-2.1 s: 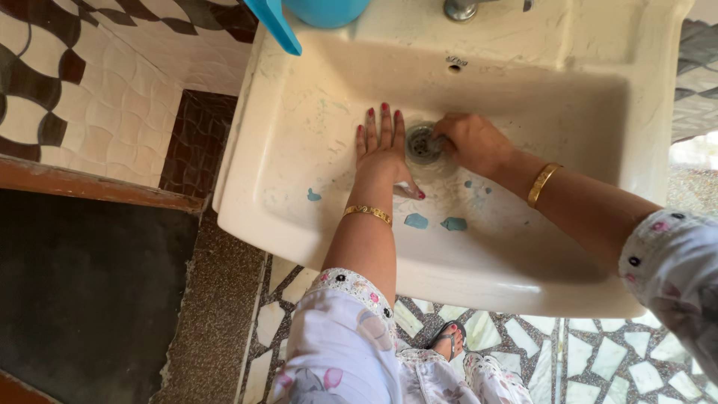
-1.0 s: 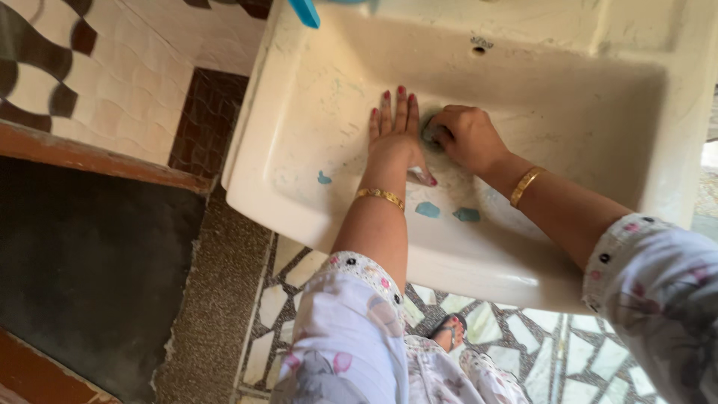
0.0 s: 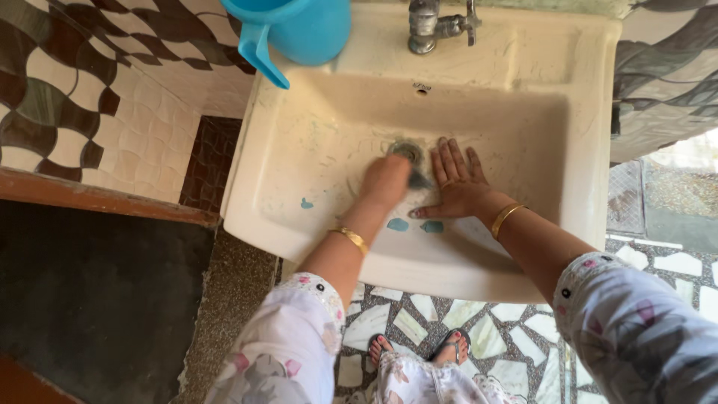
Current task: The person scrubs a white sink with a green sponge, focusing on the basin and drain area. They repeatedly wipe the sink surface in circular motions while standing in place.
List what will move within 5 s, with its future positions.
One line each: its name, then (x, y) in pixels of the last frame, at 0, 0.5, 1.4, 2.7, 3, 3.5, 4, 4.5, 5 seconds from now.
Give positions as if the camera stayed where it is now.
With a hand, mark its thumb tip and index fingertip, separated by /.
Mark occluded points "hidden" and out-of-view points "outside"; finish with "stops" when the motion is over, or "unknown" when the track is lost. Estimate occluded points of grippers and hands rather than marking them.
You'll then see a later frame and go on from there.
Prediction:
dark green scrub sponge: (414, 177) (377, 168) (437, 166) (442, 170) (415, 192) (402, 178) (399, 182) (422, 180) (420, 180)
left hand: (396, 175)/(399, 174) (369, 163)/(371, 166) (411, 231)/(374, 170) (401, 230)/(375, 163) (400, 230)/(377, 164) (398, 229)/(374, 162) (396, 231)/(366, 163) stops
right hand: (416, 217)/(434, 150) (412, 218)/(428, 146) (444, 170)/(429, 154) (429, 170)/(420, 159) (410, 189)/(402, 182) (398, 173)/(393, 171) (397, 170)/(392, 166) (413, 169)/(407, 169) (414, 174)/(404, 169)

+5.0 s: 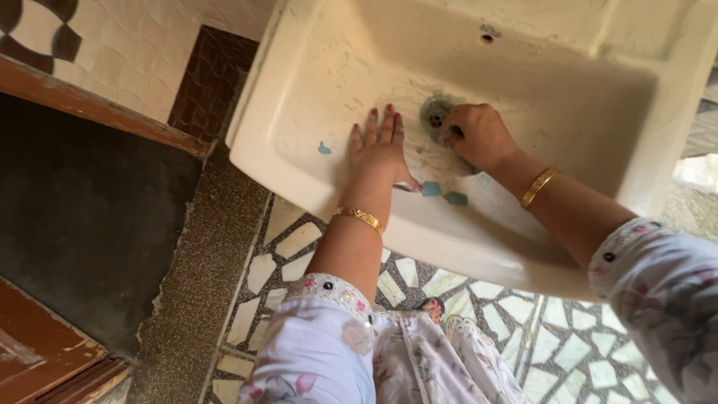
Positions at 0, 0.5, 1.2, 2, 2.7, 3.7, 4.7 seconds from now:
dark green scrub sponge: (458, 146) (439, 133) (448, 137) (418, 180) (461, 142) (453, 165) (465, 150)
blue soap piece: (431, 189) (431, 189) (431, 189) (412, 193) (394, 188) hidden hidden
left hand: (418, 195)/(396, 113) (417, 197)/(395, 115) (420, 196)/(398, 115) (420, 172)/(420, 173) (456, 141)/(460, 140) (454, 149)/(453, 155) (462, 138)/(463, 144)
right hand: (452, 139)/(442, 131) (431, 127)/(420, 123) (444, 138)/(433, 137) (487, 163)/(520, 121) (464, 166)/(496, 125) (473, 174)/(484, 122) (472, 174)/(479, 123)

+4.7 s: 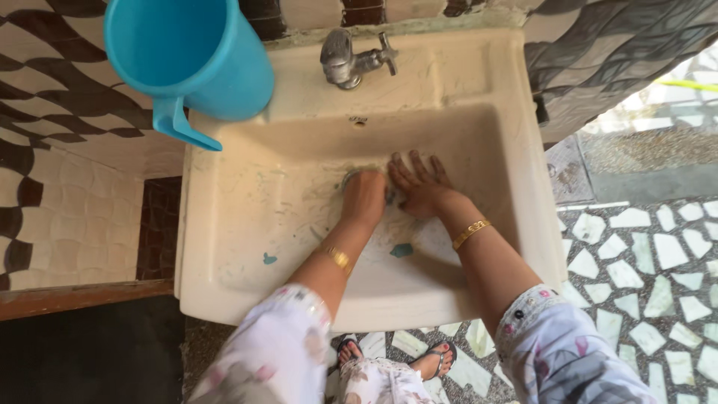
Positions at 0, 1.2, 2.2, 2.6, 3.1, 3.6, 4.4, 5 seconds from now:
dark green scrub sponge: (387, 192) (384, 199) (376, 189) (375, 199) (374, 211) (346, 228) (370, 198) (369, 191)
left hand: (380, 185)/(383, 188) (375, 193)/(378, 195) (369, 185)/(370, 189) (374, 182)/(376, 185) (367, 204)/(366, 206) (348, 216)/(350, 215) (365, 187)/(368, 184) (357, 180)/(360, 176)

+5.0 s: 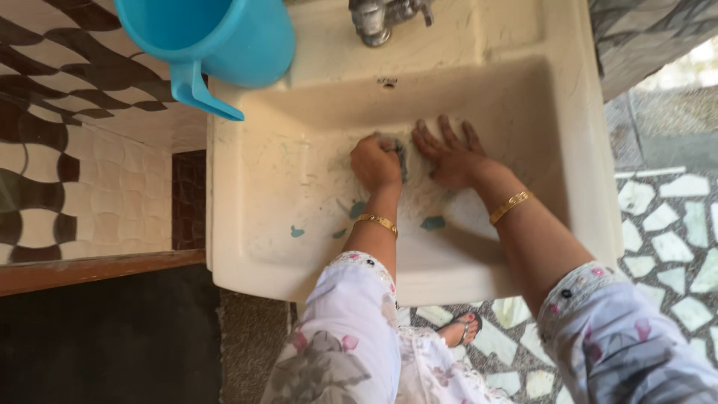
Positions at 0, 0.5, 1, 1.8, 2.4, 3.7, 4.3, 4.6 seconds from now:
dark green scrub sponge: (398, 159) (392, 169) (396, 167) (398, 173) (393, 186) (395, 162) (406, 179) (398, 149)
left hand: (386, 148)/(389, 143) (389, 155)/(397, 157) (392, 155)/(395, 153) (391, 159)/(399, 157) (392, 166)/(398, 163) (383, 142)/(384, 143) (410, 160)/(401, 142) (398, 126)/(396, 118)
right hand: (435, 177)/(413, 134) (436, 174)/(412, 130) (433, 176)/(413, 132) (434, 178)/(415, 133) (437, 176)/(412, 133) (442, 174)/(412, 133) (444, 129)/(427, 124) (451, 128)/(439, 124)

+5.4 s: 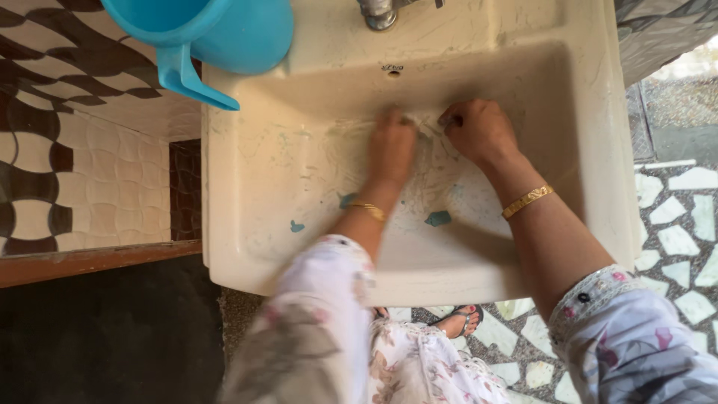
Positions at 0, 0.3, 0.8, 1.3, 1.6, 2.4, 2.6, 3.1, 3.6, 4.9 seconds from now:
dark green scrub sponge: (387, 131) (382, 127) hidden hidden hidden hidden (372, 188) (379, 196) (410, 186) (401, 149)
blue soap piece: (348, 201) (348, 201) (348, 201) (348, 201) (348, 201) (348, 201) (361, 209) (375, 213) hidden hidden
left hand: (403, 130)/(403, 131) (377, 137)/(379, 136) (365, 147)/(371, 143) (358, 139)/(363, 140) (362, 151)/(368, 149) (364, 148)/(369, 147) (370, 166)/(373, 166) (374, 179)/(382, 178) (403, 168)/(411, 167) (377, 150)/(373, 130)
right hand: (457, 124)/(445, 120) (456, 124)/(444, 120) (453, 126)/(441, 124) (453, 130)/(441, 125) (452, 132)/(441, 126) (451, 134)/(439, 131) (452, 132)/(442, 130) (451, 134)/(439, 126) (453, 131)/(444, 126) (404, 154)/(401, 138)

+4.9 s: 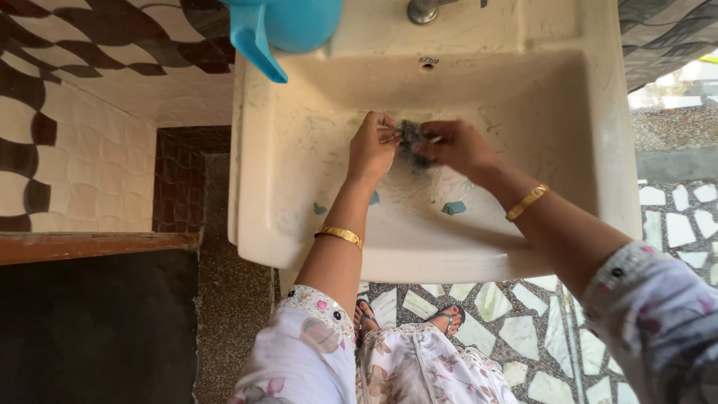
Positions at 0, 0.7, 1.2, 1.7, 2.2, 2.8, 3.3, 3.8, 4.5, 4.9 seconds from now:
dark green scrub sponge: (414, 144) (406, 138) (470, 174) (384, 173) (335, 178) (331, 193) (341, 173) (321, 192) (304, 141) (302, 145)
teal soap piece: (453, 208) (453, 208) (453, 208) (369, 200) (327, 195) (319, 202) (324, 197) stops
left hand: (390, 144)/(388, 124) (411, 209)/(377, 127) (398, 216)/(383, 162) (296, 168)/(302, 128) (300, 138)/(254, 135) (304, 131)/(258, 127) (278, 136)/(263, 108) (300, 152)/(255, 117) (263, 133)/(248, 108) (259, 122)/(243, 94)
right hand: (419, 147)/(415, 133) (409, 139)/(405, 133) (471, 183)/(461, 173) (391, 182)/(380, 169) (333, 179)/(334, 171) (339, 192)/(335, 185) (345, 179)/(338, 168) (324, 194)/(319, 185) (310, 143)/(303, 136) (304, 146)/(303, 138)

